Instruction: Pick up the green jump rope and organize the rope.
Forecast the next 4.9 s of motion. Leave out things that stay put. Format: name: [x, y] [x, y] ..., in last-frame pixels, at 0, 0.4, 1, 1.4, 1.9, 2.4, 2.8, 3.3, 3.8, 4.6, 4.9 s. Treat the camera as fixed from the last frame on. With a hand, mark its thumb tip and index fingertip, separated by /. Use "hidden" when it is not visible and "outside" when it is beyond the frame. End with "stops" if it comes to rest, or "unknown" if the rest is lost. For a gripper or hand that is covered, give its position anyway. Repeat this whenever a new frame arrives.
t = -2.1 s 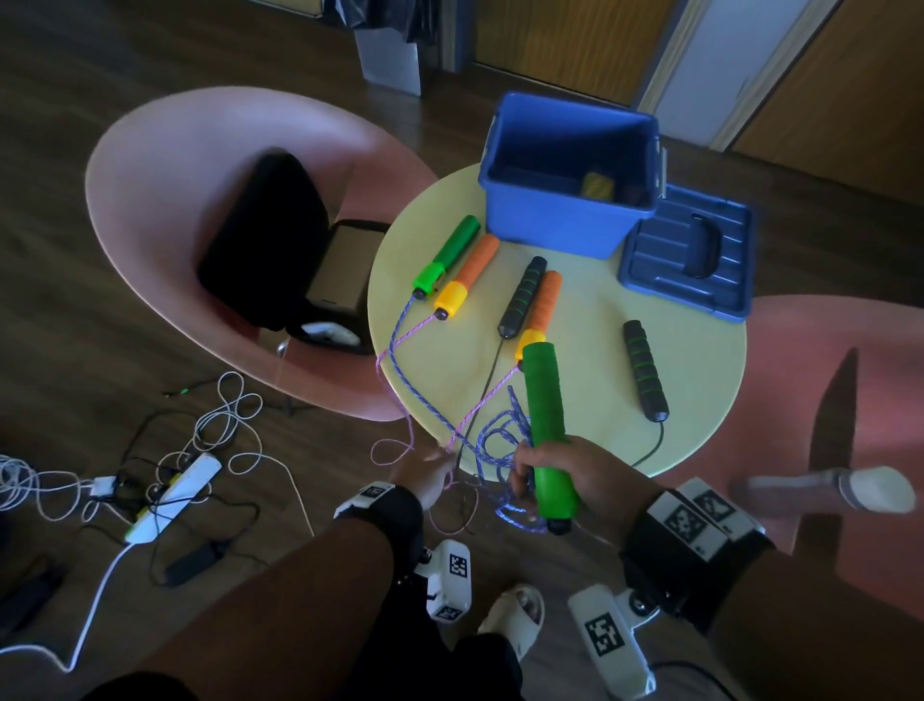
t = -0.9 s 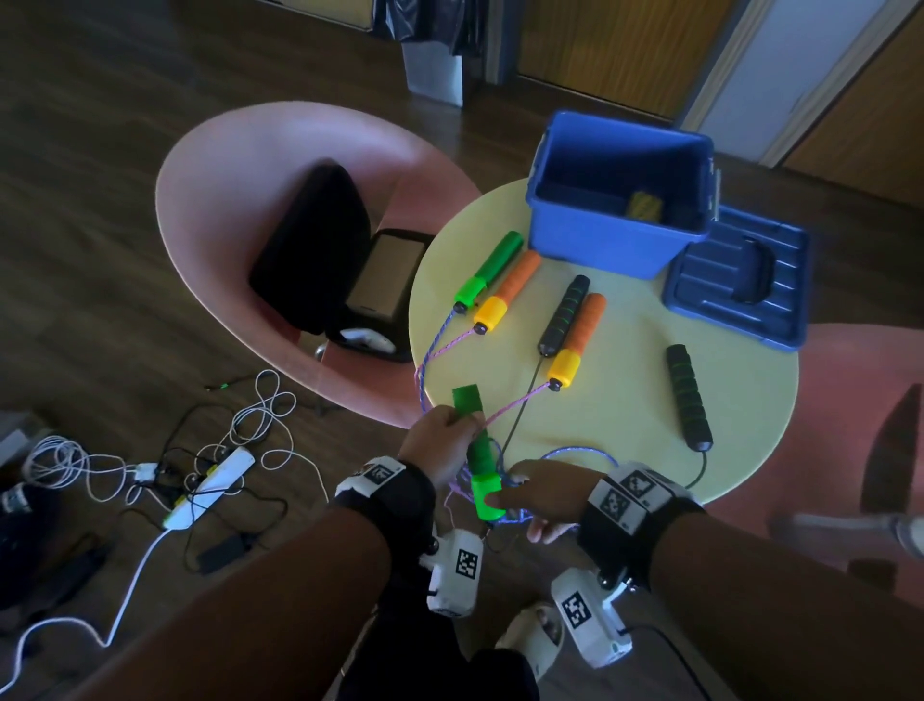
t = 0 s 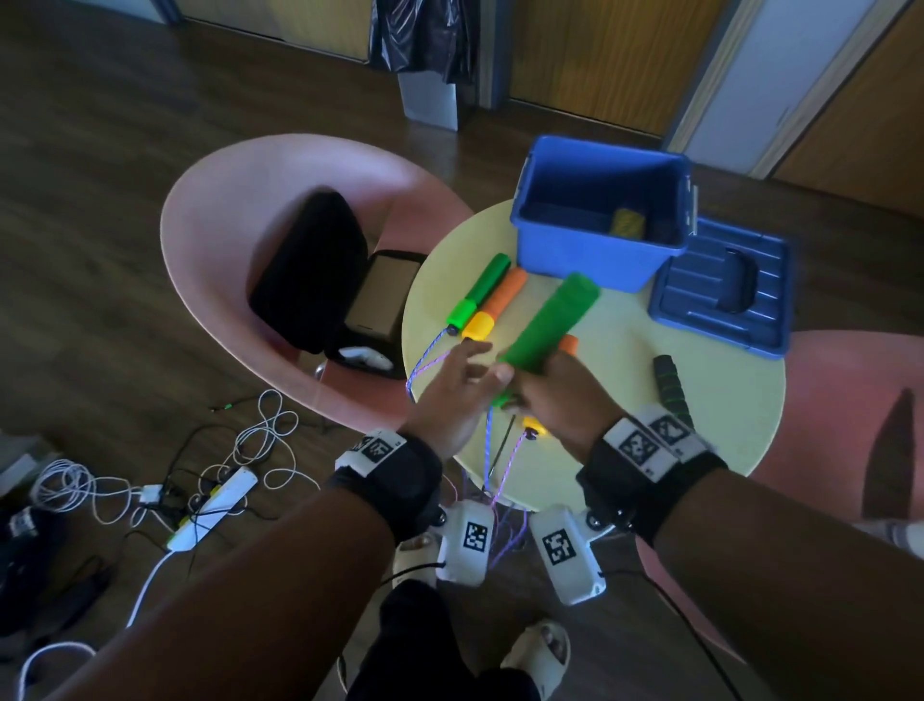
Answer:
green jump rope with blue cord: [543, 335] [646, 271] [721, 248] [512, 367] [552, 405] [493, 380] [626, 311] [554, 358] [497, 328] [530, 326] [528, 340]
left hand: [514, 370]/[501, 349] [454, 439]/[453, 455] [438, 452]/[425, 475] [517, 412]/[509, 434] [469, 435]/[458, 457] [518, 438]/[505, 441] [444, 425]/[431, 455] [465, 410]/[444, 439] [402, 427]/[399, 443] [460, 315]/[445, 301] [474, 308]/[464, 301]
right hand: [491, 363]/[490, 359] [592, 305]/[607, 301] [650, 256]/[642, 245] [501, 412]/[497, 389] [567, 449]/[577, 435] [494, 428]/[485, 408] [574, 329]/[579, 324] [514, 391]/[523, 397] [451, 359]/[448, 354] [494, 346]/[507, 346] [506, 363]/[518, 359]

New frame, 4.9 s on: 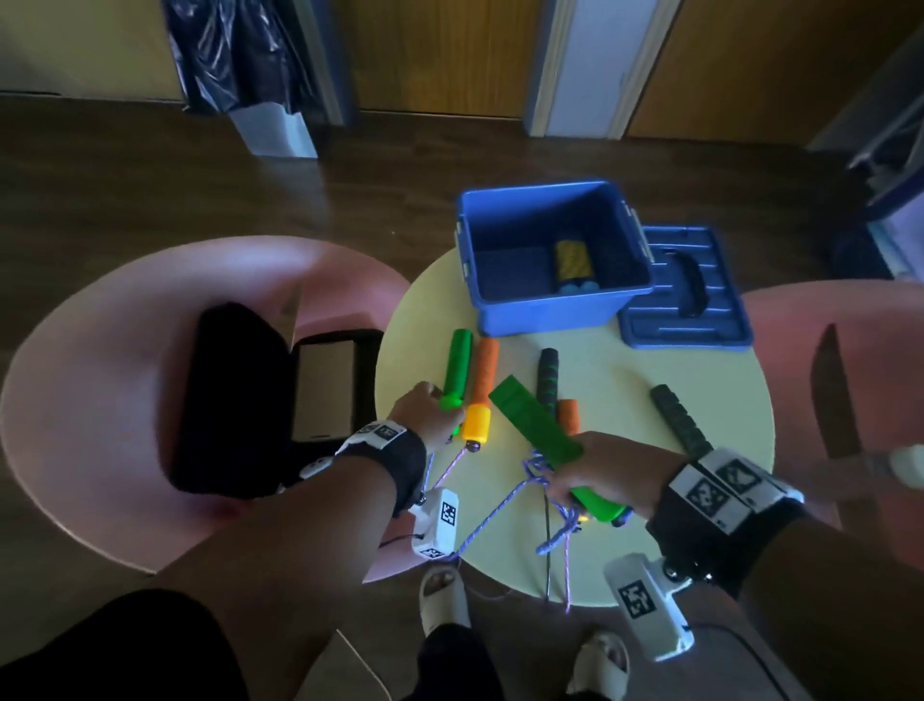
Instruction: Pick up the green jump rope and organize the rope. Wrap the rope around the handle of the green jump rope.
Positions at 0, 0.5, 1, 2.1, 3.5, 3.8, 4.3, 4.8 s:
green jump rope with blue cord: [550, 442] [553, 496] outside [699, 619] [547, 460] [518, 450] [578, 389] [586, 365]
left hand: [461, 407]/[443, 398] [412, 485]/[418, 497] [409, 681]/[432, 684] [671, 664]/[622, 559] [467, 421]/[503, 398] [443, 374]/[484, 379] [495, 404]/[521, 464] [510, 491]/[478, 541]
right hand: [558, 500]/[574, 496] [563, 563]/[586, 559] outside outside/[644, 641] [593, 480]/[582, 436] [565, 475]/[557, 429] [588, 455]/[489, 413] [611, 406]/[609, 382]

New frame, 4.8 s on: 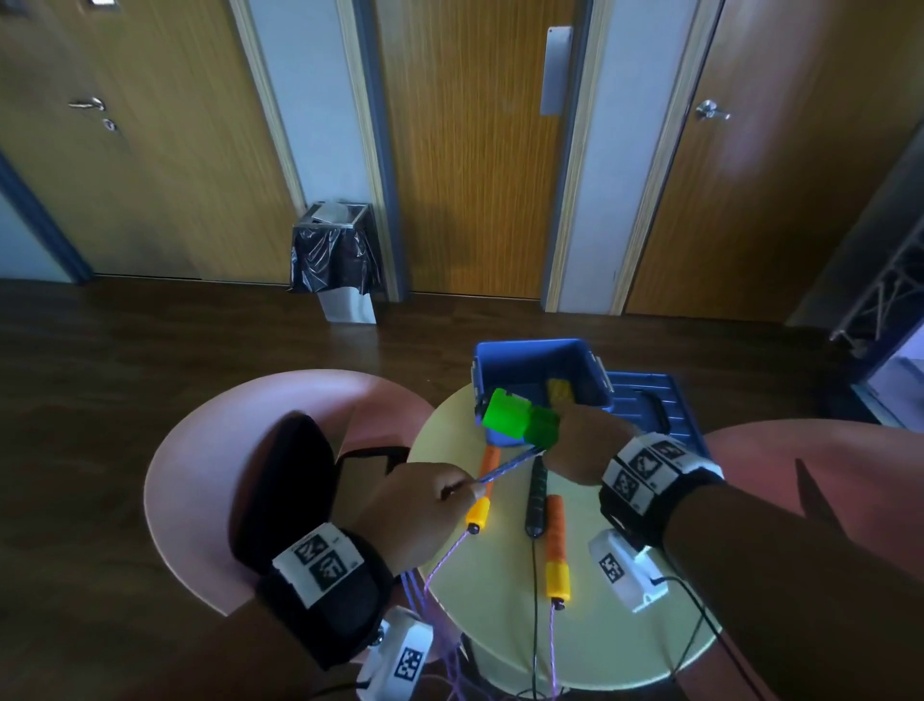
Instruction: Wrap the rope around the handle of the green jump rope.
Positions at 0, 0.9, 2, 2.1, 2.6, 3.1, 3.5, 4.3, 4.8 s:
green jump rope with blue cord: [528, 422] [491, 532] [469, 449] [468, 473] [447, 554] [445, 530] [423, 443] [557, 390] [656, 517]
left hand: [480, 484]/[460, 514] [478, 464]/[471, 466] [468, 478]/[454, 480] [465, 490]/[457, 481] [436, 499]/[429, 496] [425, 455]/[419, 463] [418, 425]/[430, 423] [566, 461]/[565, 485] [664, 486]/[651, 486]
right hand: [552, 456]/[554, 446] [532, 530]/[515, 502] [507, 454]/[503, 431] [500, 472]/[497, 451] [493, 544]/[469, 508] [489, 523]/[469, 493] [439, 474]/[439, 436] [585, 406]/[582, 386] [684, 500]/[671, 485]

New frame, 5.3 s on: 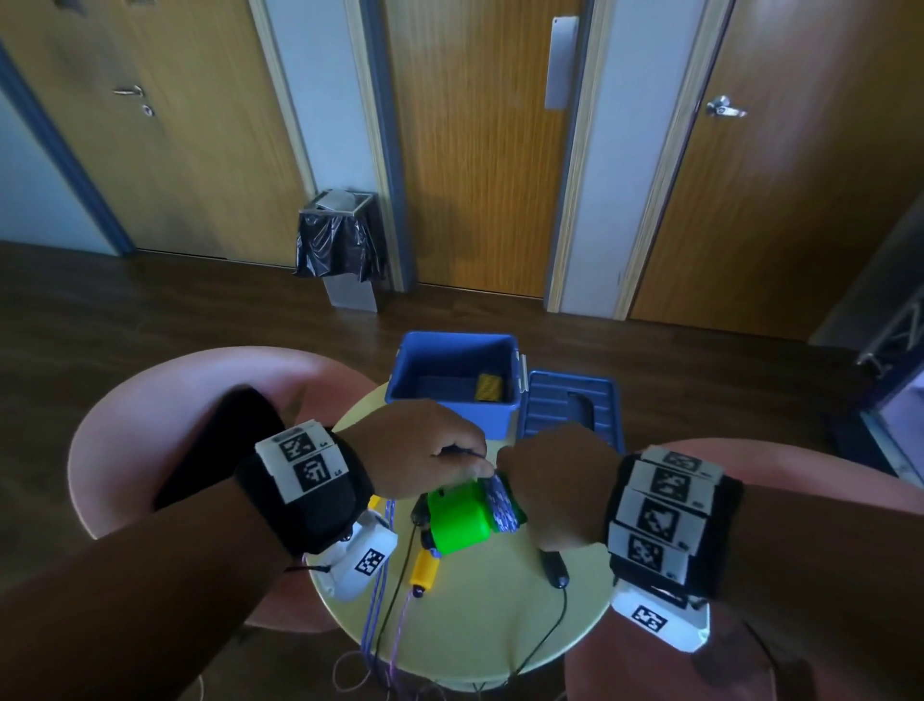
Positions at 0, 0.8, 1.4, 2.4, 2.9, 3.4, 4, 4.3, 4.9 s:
green jump rope with blue cord: [485, 510] [470, 513] [466, 525] [437, 430] [426, 407] [426, 409] [463, 475] [458, 536] [486, 557]
left hand: [492, 464]/[472, 464] [479, 457]/[460, 456] [464, 470]/[460, 474] [441, 451]/[424, 461] [438, 454]/[440, 468] [447, 441]/[416, 483] [449, 466]/[455, 458] [456, 484]/[453, 482] [477, 449]/[466, 448]
right hand: [528, 505]/[520, 483] [514, 502]/[509, 484] [518, 520]/[506, 497] [455, 457]/[477, 430] [448, 432]/[464, 402] [469, 460]/[465, 427] [512, 467]/[504, 459] [521, 514]/[500, 497] [564, 549]/[523, 524]

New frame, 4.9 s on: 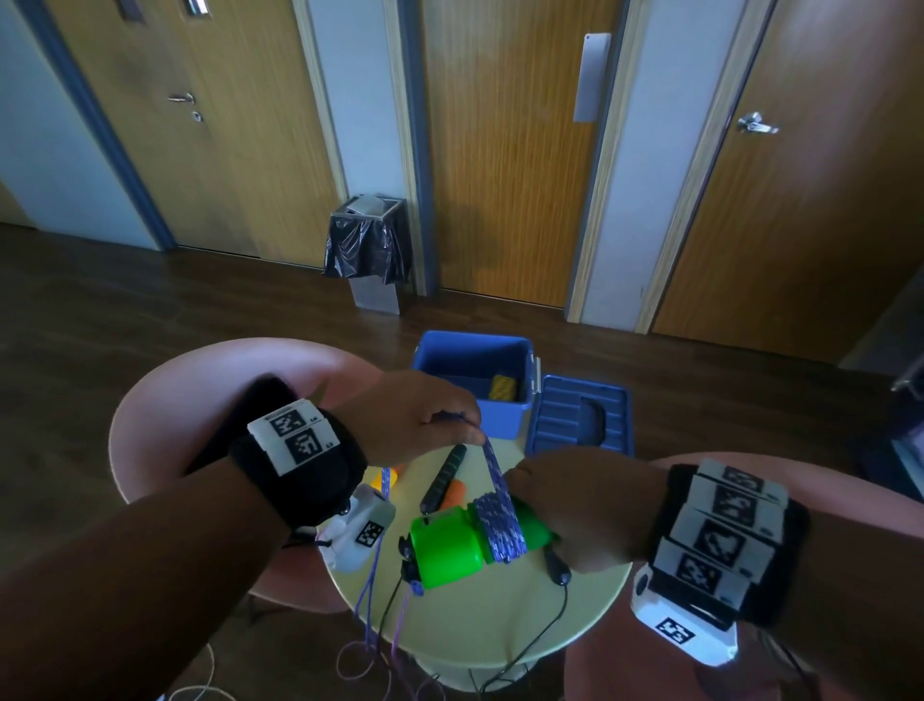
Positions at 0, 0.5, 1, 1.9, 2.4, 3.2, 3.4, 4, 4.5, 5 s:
green jump rope with blue cord: [487, 533] [484, 540] [444, 463] [448, 385] [460, 506] [459, 508] [457, 514] [458, 514] [439, 492] [414, 429]
right hand: [561, 531]/[524, 507] [564, 551]/[520, 527] [492, 481]/[475, 450] [497, 402]/[494, 380] [510, 482]/[496, 465] [516, 509]/[504, 475] [515, 506]/[500, 465] [513, 502]/[504, 468] [491, 480]/[487, 446] [460, 444]/[467, 413]

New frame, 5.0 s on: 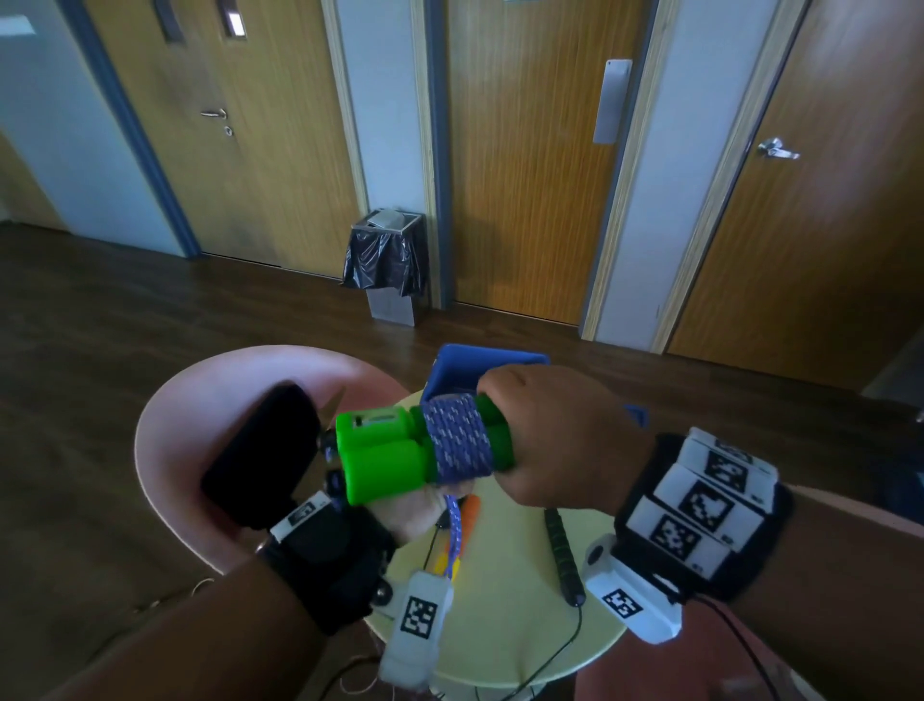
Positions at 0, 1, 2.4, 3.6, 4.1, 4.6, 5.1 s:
green jump rope with blue cord: [442, 441] [479, 490] [454, 403] [471, 376] [506, 458] [522, 515] [559, 497]
left hand: [452, 422]/[472, 432] [479, 462]/[485, 460] [493, 451]/[466, 444] [488, 425]/[495, 443] [486, 443]/[486, 440] [490, 437]/[490, 450] [495, 457]/[486, 460]
right hand: [488, 457]/[496, 427] [535, 467]/[532, 468] [486, 427]/[498, 397] [508, 388]/[511, 401] [522, 457]/[546, 453] [551, 474]/[549, 467] [563, 458]/[581, 463]

